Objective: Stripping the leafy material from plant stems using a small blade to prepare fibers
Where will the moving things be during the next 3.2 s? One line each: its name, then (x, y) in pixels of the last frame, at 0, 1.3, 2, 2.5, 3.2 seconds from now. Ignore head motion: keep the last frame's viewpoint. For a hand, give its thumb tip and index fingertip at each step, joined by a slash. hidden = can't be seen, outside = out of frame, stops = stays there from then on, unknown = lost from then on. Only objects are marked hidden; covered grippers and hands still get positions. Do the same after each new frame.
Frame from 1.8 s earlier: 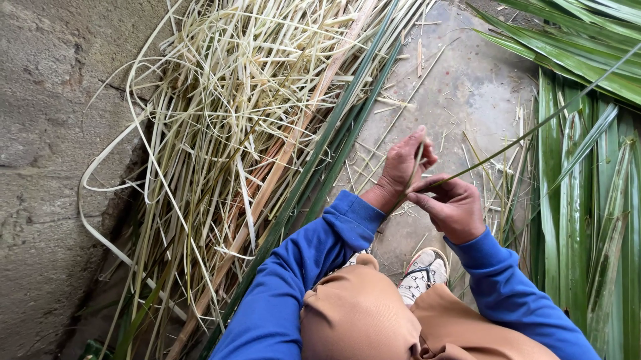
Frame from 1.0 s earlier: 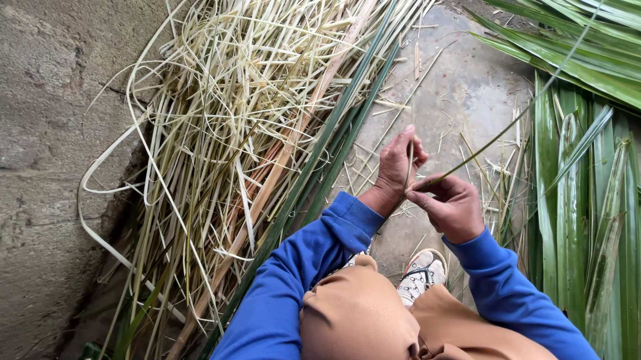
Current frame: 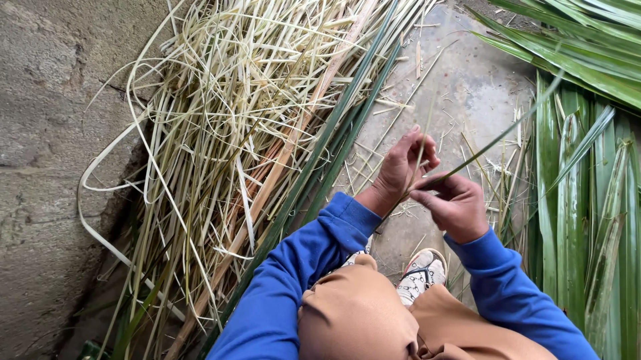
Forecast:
thin green plant stem, split lengthwise: (431, 184) (471, 181) (486, 179) (487, 182) (482, 182)
small knife with dark handle: hidden (363, 191) (321, 200) (301, 197) (291, 212)
left hand: (414, 125)/(427, 146) (369, 199)/(362, 190) (327, 207)/(324, 193) (279, 181)/(284, 185) (294, 225)/(310, 216)
right hand: (415, 194)/(423, 185) (469, 185)/(478, 180) (483, 182)/(494, 181) (484, 184)/(496, 182) (481, 186)/(490, 183)

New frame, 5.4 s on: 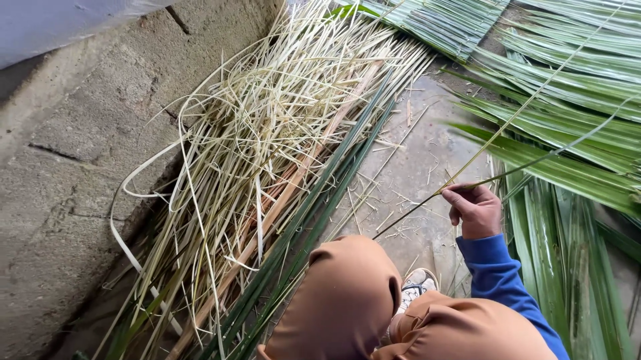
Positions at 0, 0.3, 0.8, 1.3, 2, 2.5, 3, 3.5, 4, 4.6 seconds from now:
thin green plant stem, split lengthwise: (448, 189) (443, 177) (434, 164) (424, 164) (424, 167) (419, 176) (421, 178) (416, 181) (420, 174) (415, 180)
left hand: (19, 338)/(28, 326) (243, 222)/(249, 218) (434, 128)/(449, 144) (407, 131)/(411, 143) (416, 141)/(418, 159) (409, 140)/(412, 155) (414, 148)/(422, 167) (408, 142)/(412, 158) (411, 150)/(419, 165) (402, 145)/(406, 159)
right hand: (445, 191)/(451, 189) (442, 181)/(448, 177) (428, 174)/(436, 167) (418, 170)/(426, 164) (420, 173)/(427, 168) (412, 182)/(419, 176) (416, 184)/(424, 177) (409, 191)/(415, 183) (416, 181)/(422, 174) (406, 191)/(412, 184)

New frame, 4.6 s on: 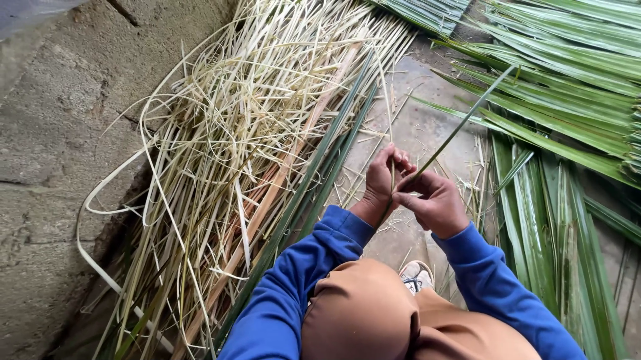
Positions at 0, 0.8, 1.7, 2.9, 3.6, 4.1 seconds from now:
left hand: (390, 143)/(395, 158) (392, 149)/(399, 165) (395, 151)/(404, 166) (387, 148)/(395, 163) (388, 150)/(391, 162) (398, 156)/(403, 170)

